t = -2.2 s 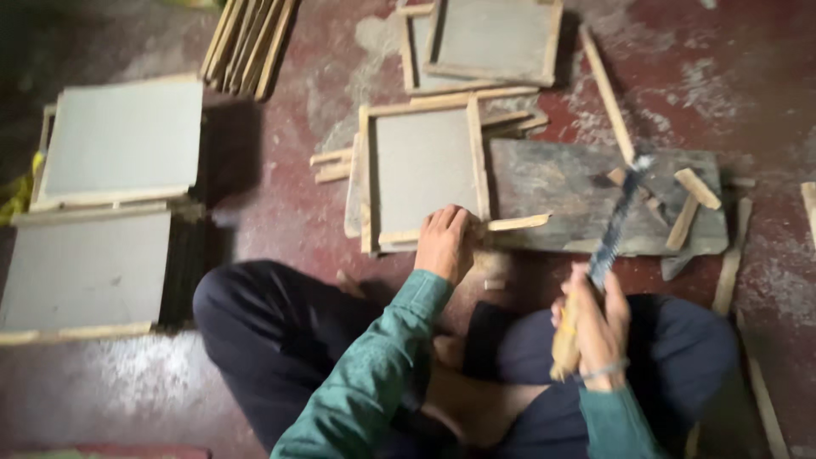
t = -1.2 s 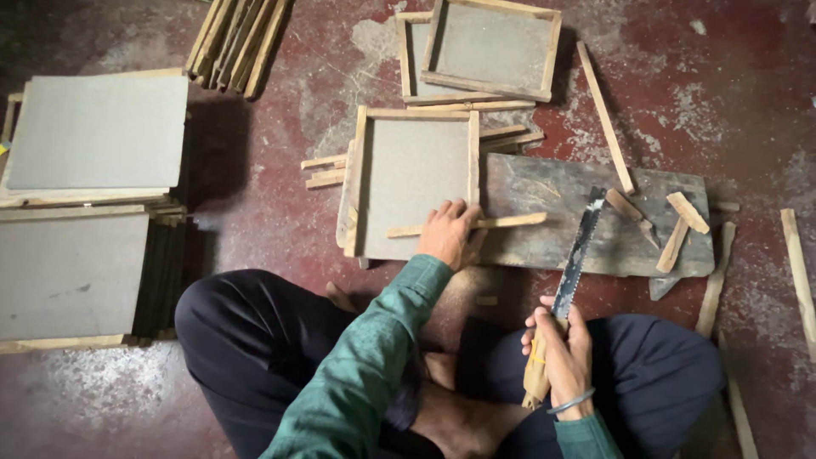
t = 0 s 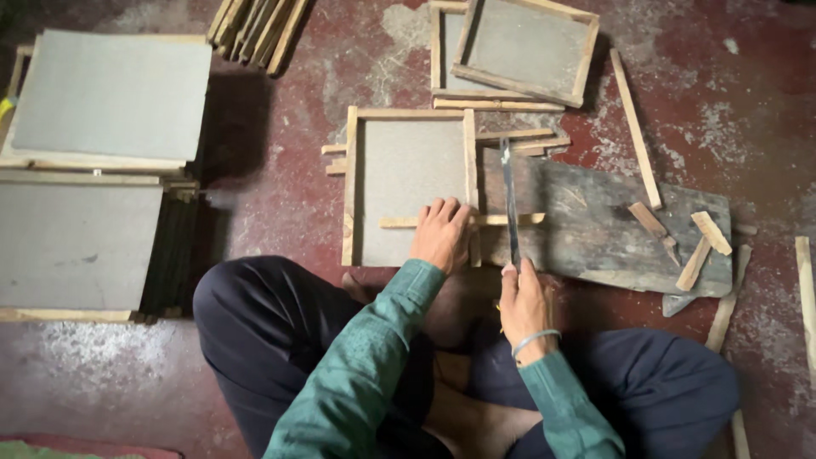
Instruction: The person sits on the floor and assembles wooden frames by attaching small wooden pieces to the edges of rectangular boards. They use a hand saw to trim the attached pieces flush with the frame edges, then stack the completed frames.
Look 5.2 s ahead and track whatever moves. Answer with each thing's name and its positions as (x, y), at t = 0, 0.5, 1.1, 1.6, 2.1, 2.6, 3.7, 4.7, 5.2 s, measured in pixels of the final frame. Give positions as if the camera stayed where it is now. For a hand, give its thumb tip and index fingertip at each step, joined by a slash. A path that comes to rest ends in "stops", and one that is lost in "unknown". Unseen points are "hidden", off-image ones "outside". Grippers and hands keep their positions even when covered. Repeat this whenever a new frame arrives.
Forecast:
hand saw with wooden handle: (514, 242) (502, 241) (499, 241) (500, 254) (497, 239) (503, 256) (490, 243) (503, 191) (500, 215)
left hand: (470, 233)/(470, 213) (471, 229)/(468, 211) (462, 226)/(463, 211) (465, 230)/(468, 208) (464, 224)/(466, 204) (467, 232)/(466, 208) (464, 222)/(468, 196) (468, 234)/(473, 207) (466, 232)/(471, 210)
right hand: (507, 265)/(510, 270) (497, 264)/(507, 258) (492, 265)/(502, 257) (492, 273)/(502, 256) (492, 271)/(504, 264) (493, 285)/(504, 279) (482, 243)/(497, 227) (486, 249)/(499, 232) (487, 243)/(498, 235)

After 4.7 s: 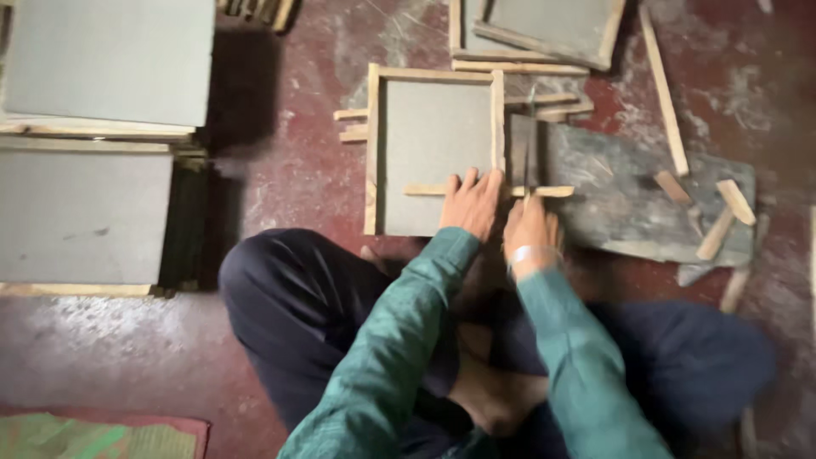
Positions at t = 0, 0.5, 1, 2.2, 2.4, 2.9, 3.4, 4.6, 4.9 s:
hand saw with wooden handle: (529, 172) (526, 197) (520, 268) (529, 217) (525, 240) (524, 217) (527, 195) (524, 199) (525, 205)
pale wooden strip: (471, 190) (468, 203) (466, 221) (473, 201) (468, 207) stops
right hand: (512, 231)/(523, 215) (513, 225)/(523, 217) (509, 265)/(517, 250) (515, 255)/(523, 251) (518, 244)/(527, 238) (517, 241)/(527, 230) (517, 248)/(523, 241) (515, 244)/(522, 237) (515, 248)/(519, 249)

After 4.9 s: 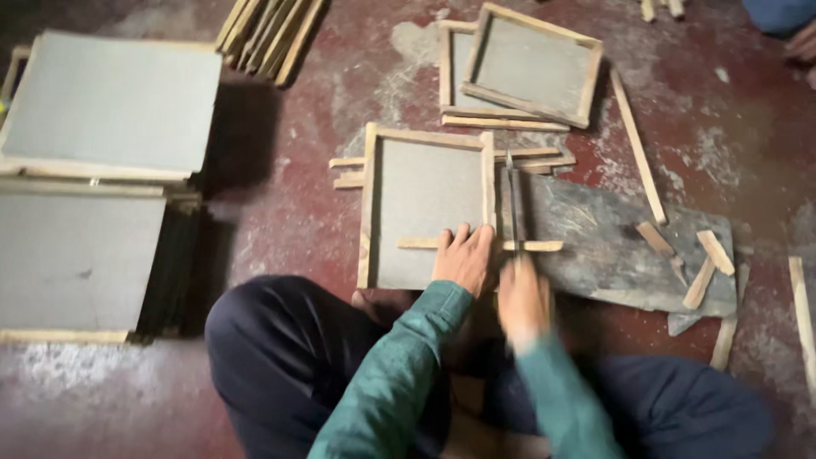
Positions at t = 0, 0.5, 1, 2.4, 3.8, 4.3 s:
hand saw with wooden handle: (516, 242) (516, 319) (516, 246) (511, 272) (515, 329) (514, 255)
right hand: (507, 284)/(511, 285) (504, 296)/(511, 283) (507, 291)/(516, 282) (503, 300)/(508, 297) (506, 313)/(513, 301) (506, 301)/(513, 303)

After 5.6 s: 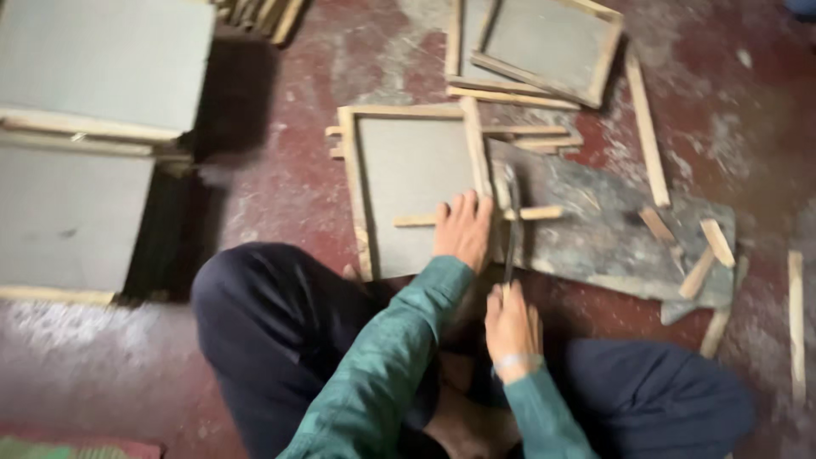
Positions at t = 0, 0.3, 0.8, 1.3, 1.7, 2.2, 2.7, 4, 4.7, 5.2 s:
hand saw with wooden handle: (509, 270) (511, 292) (512, 281) (520, 271) (513, 287) (509, 222) (513, 293) (511, 238) (510, 296) (508, 235)
pale wooden strip: (459, 218) (459, 225) (458, 216) (458, 212) (456, 226) (455, 225) (456, 243) (453, 227) (449, 242) (452, 225)
left hand: (478, 228)/(483, 204) (476, 221)/(481, 195) (478, 222)/(482, 197) (477, 231)/(479, 203) (476, 238)/(480, 214) (481, 249)/(478, 222) (478, 239)/(481, 215) (473, 248)/(478, 223) (473, 238)/(478, 208) (475, 246)/(478, 218)
right hand: (499, 291)/(504, 295) (497, 296)/(510, 284) (502, 299)/(511, 304) (509, 299)/(522, 296) (504, 299)/(515, 300) (501, 260)/(506, 260) (504, 292)/(511, 267) (497, 276)/(502, 284) (501, 294)/(504, 275) (498, 274)/(501, 280)

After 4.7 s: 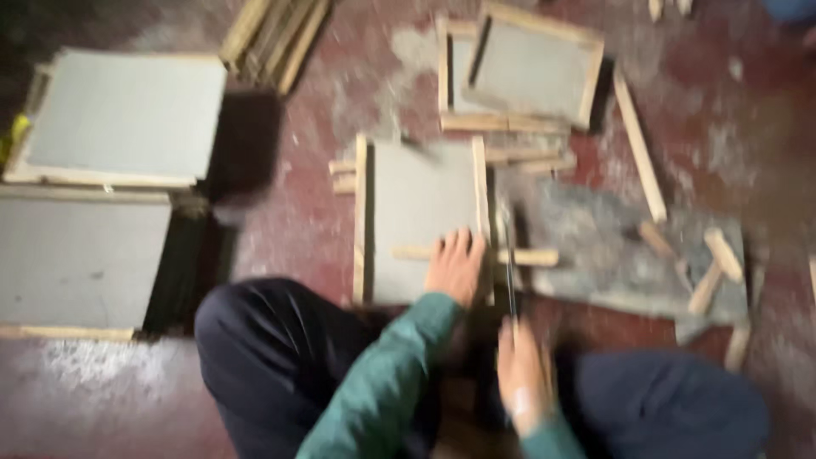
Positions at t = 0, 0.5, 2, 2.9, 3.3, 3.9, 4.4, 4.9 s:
hand saw with wooden handle: (513, 303) (516, 247) (514, 274) (670, 360) (634, 278) (630, 251) stops
grey board with wooden edging: (421, 222) (421, 222) (421, 222) (421, 222) (450, 213) (496, 209) (503, 223) (502, 225)
pale wooden strip: (456, 255) (459, 238) (455, 231) (447, 238) (465, 239) (468, 268) (472, 277) (470, 279)
left hand: (480, 251)/(483, 221) (483, 258)/(484, 231) (477, 246)/(479, 218) (478, 254)/(476, 230) (495, 268)/(498, 230) (491, 285)/(504, 263) (403, 289)/(412, 251) (418, 281)/(418, 263)
right hand: (505, 302)/(507, 283) (507, 285)/(512, 292) (503, 298)/(507, 301) (648, 365)/(633, 384) (617, 297)/(636, 299) (523, 288)/(529, 259) (527, 309)/(530, 284) (526, 309)/(531, 288)

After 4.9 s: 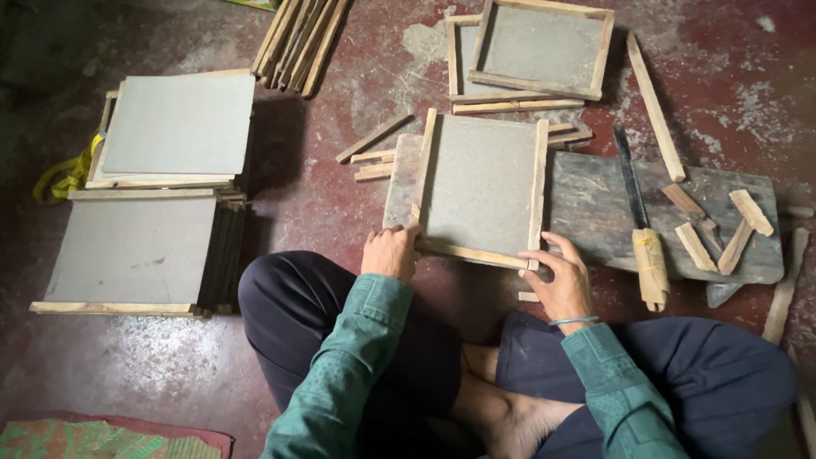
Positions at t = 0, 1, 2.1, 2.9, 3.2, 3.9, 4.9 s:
grey board with wooden edging: (481, 190) (464, 185) (472, 187) (472, 187) (473, 199) (471, 217) (473, 212)
pale wooden strip: (472, 254) (469, 253) (469, 253) (469, 253) (465, 261) (398, 209) (398, 217)
brownish wooden strip: (375, 138) (375, 138) (351, 110) (538, 156) (542, 157) (568, 205) (548, 198)
left hand: (419, 255)/(418, 238) (399, 209)/(387, 184) (334, 138)/(326, 138) (463, 263)/(448, 264) (487, 258)/(484, 263) (406, 234)/(387, 221) (405, 231)/(385, 220)
right hand: (522, 274)/(524, 253) (512, 266)/(511, 234) (519, 273)/(531, 224) (539, 184)/(550, 178) (528, 198)/(548, 195) (579, 220)/(584, 221) (575, 217)/(580, 212)

